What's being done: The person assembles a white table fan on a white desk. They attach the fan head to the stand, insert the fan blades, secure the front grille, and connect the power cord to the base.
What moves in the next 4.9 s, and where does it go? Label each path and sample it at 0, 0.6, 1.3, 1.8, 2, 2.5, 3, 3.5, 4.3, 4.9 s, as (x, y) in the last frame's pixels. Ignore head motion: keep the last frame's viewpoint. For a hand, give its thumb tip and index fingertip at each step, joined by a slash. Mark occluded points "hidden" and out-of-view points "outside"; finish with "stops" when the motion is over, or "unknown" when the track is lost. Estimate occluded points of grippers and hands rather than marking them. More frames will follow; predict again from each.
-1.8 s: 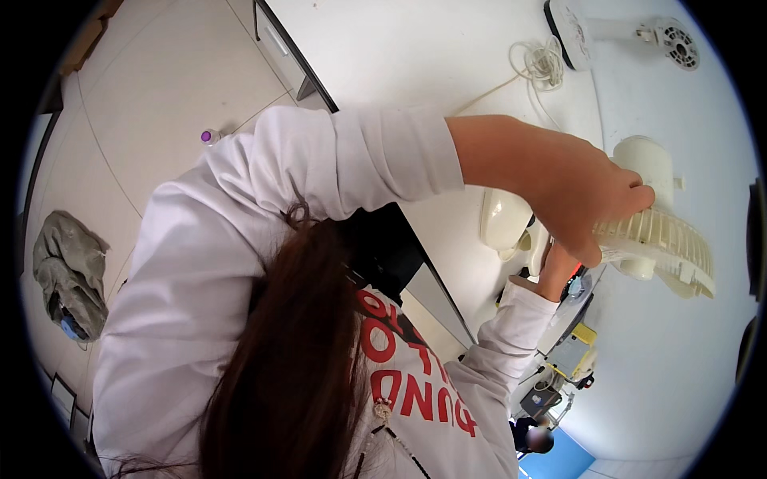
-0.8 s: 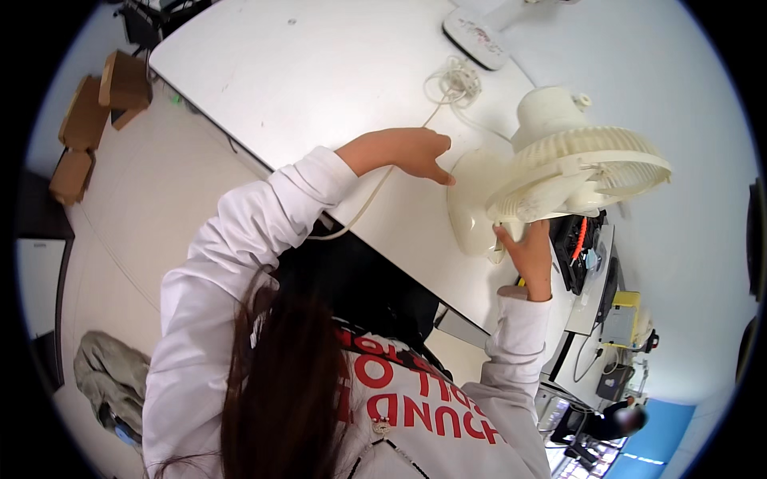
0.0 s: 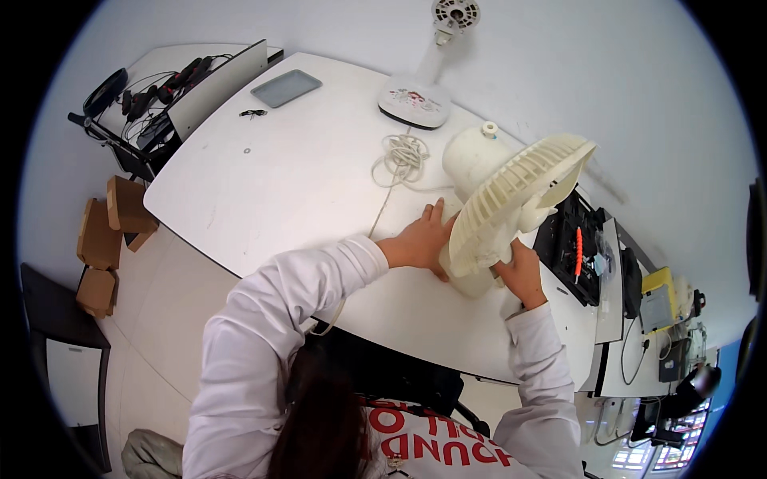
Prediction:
cream table fan with grille: (497, 198) (504, 191) (509, 182) (508, 180) (504, 182) (540, 136) (530, 122) stops
bundled white power cord: (403, 159) (403, 159) (403, 159) (403, 159) (403, 159) (403, 159) (403, 159) (403, 159) (444, 141) (504, 158)
left hand: (442, 278)/(463, 212) (454, 254)/(452, 193) (460, 254)/(477, 194) (470, 248)/(481, 196) (478, 244)/(480, 194) (496, 207)/(499, 154) (502, 181)/(505, 134) (508, 182)/(510, 138) (423, 161)/(420, 140) (493, 180)/(479, 161)
right hand: (489, 254)/(501, 230) (499, 239)/(508, 216) (498, 202)/(501, 197) (509, 193)/(504, 190) (499, 194)/(503, 191) (535, 151)/(525, 148) (534, 130)/(524, 124) (524, 141)/(521, 138) (529, 158)/(537, 141) (526, 250)/(530, 216)

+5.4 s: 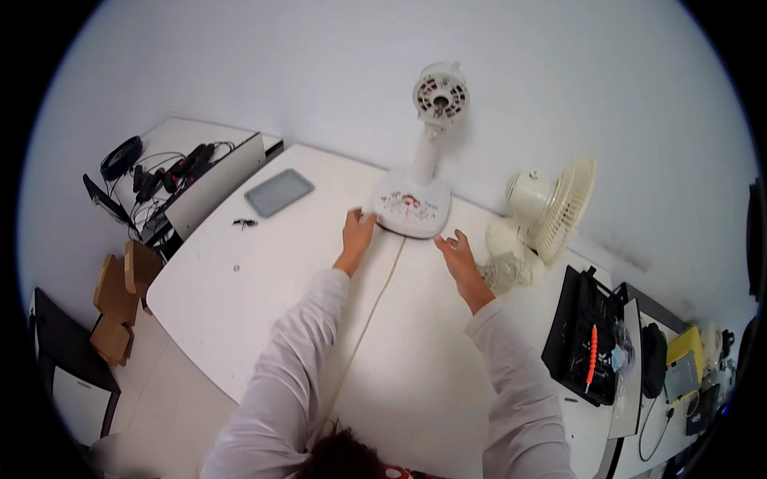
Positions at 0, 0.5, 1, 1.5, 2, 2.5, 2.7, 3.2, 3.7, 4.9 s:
white fan stand with motor and cartoon base: (424, 162) (431, 166) (428, 166) (430, 165) (360, 214) (313, 301) (365, 325) (432, 343) (468, 326) (482, 376)
left hand: (374, 214)/(361, 209) (392, 208)/(376, 203) (390, 211)/(372, 201) (382, 216)/(363, 202) (320, 318)/(304, 293) (281, 402)/(259, 370) (324, 418)/(299, 388) (376, 428)/(345, 404) (409, 417)/(375, 391) outside
right hand: (434, 238)/(457, 232) (441, 209)/(462, 216) (439, 215)/(454, 217) (439, 223)/(460, 221) (410, 294)/(454, 269) (373, 393)/(411, 366) (413, 414)/(446, 391) (456, 416)/(476, 396) (481, 402)/(496, 385) unknown

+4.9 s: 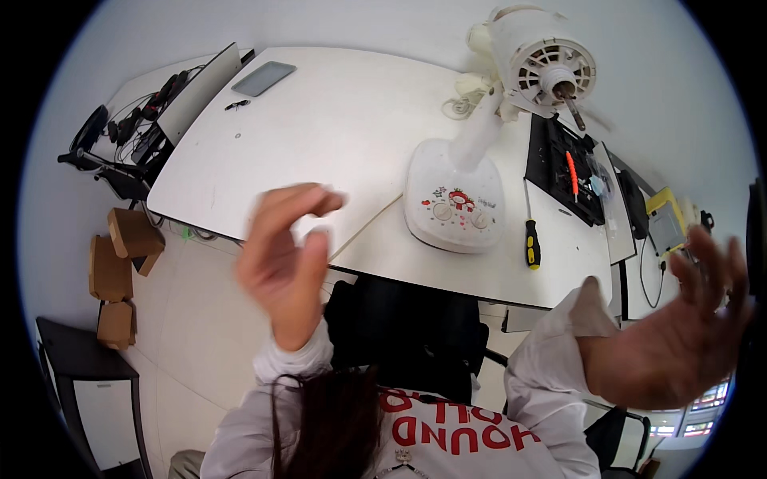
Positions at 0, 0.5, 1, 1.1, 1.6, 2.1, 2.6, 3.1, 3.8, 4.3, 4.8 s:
white fan stand with motor and cartoon base: (477, 138) (477, 138) (477, 138) (477, 138) (477, 138) (477, 138) (474, 146) (476, 158) (480, 193) (486, 235) (489, 247)
black and yellow screwdriver: (531, 236) (531, 236) (531, 236) (531, 236) (531, 236) (522, 222) (524, 221) (522, 227) (528, 233) (530, 233) (581, 266)

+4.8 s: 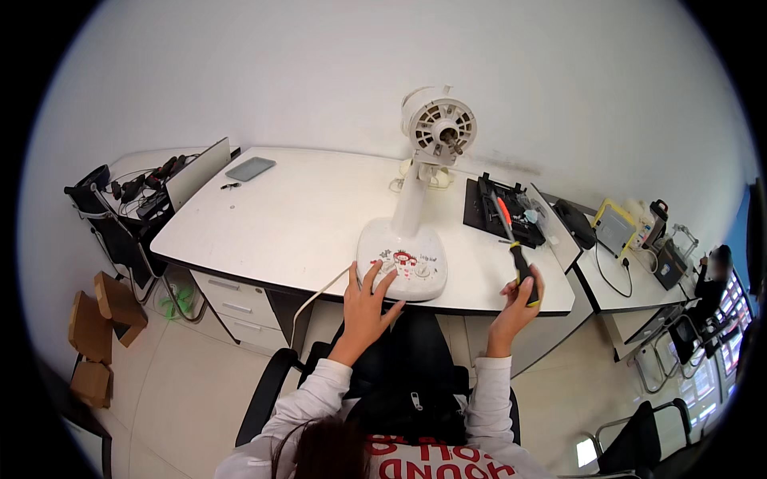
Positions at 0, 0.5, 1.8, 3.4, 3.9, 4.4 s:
black and yellow screwdriver: (519, 259) (503, 208) (487, 202) (490, 190) (489, 181) (486, 183)
right hand: (530, 276)/(530, 264) (512, 229)/(521, 209) (473, 228)/(510, 217) (481, 218)/(503, 205) (493, 217)/(502, 188) (489, 218)/(497, 184)

